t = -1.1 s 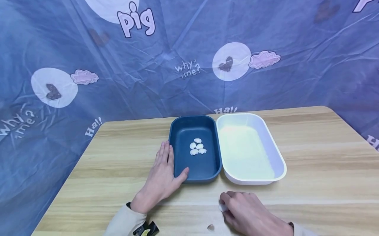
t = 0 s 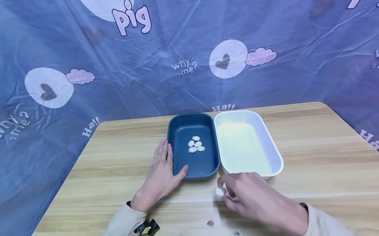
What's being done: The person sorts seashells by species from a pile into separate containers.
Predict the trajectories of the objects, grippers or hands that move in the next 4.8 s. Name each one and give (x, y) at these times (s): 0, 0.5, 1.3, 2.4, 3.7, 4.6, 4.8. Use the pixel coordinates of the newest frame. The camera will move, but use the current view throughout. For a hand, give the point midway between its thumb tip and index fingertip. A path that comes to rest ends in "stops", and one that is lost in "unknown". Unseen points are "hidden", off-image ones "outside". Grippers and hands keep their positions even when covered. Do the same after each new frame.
white ribbed seashell: (220, 192) (203, 156) (196, 153) stops
right hand: (225, 194) (209, 159) (202, 154) (225, 190) (239, 198) (236, 201) (236, 202)

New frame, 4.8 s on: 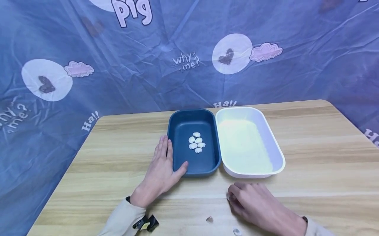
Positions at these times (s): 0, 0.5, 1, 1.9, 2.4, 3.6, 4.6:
small brown seashell: (229, 196) (229, 198) (236, 196) (247, 144) (242, 142) stops
right hand: (236, 202) (237, 204) (240, 199) (251, 149) (248, 146) (250, 201) (251, 207)

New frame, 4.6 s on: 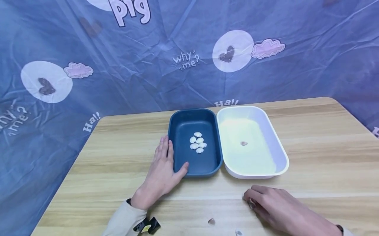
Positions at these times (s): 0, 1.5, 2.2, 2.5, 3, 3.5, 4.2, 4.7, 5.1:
small brown seashell: (252, 204) (250, 203) (248, 202) (248, 202) (247, 202) (254, 176) (247, 145) stops
right hand: (254, 208) (256, 207) (256, 206) (256, 205) (255, 206) (263, 183) (256, 149) stops

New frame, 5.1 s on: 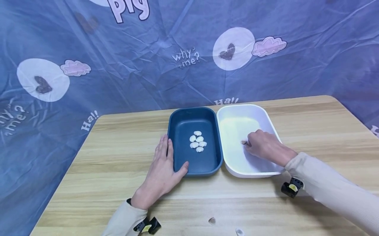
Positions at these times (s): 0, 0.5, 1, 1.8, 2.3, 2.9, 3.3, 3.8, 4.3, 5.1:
small triangular brown seashell: (212, 220) (212, 220) (212, 220) (212, 220) (215, 226) (217, 227) (212, 226) (217, 226) (218, 222) (223, 220)
right hand: (255, 149) (254, 146) (261, 168) (226, 225) (223, 228) (222, 234) outside (222, 232) (222, 230) (225, 228)

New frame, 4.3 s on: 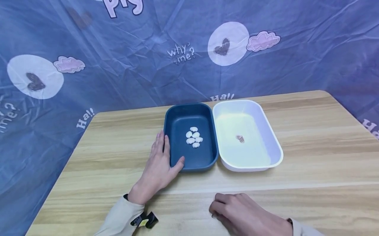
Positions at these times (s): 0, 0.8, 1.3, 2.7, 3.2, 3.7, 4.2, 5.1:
small triangular brown seashell: (214, 215) (218, 213) (220, 213) (224, 207) (224, 206) (239, 147) (235, 143) (238, 146)
right hand: (218, 223) (221, 220) (224, 212) (227, 209) (228, 205) (244, 151) (241, 145) (247, 153)

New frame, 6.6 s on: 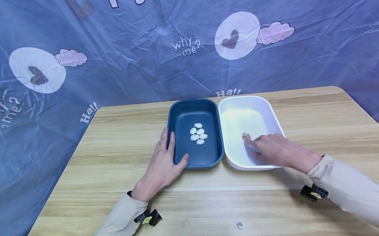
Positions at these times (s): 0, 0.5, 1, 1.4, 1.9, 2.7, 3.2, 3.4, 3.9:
pale gray seashell: (240, 225) (240, 225) (240, 225) (240, 225) (241, 223) (242, 213) stops
right hand: (254, 146) (263, 140) (261, 189) (244, 226) (244, 231) (245, 219) (242, 217) (243, 217) (247, 215)

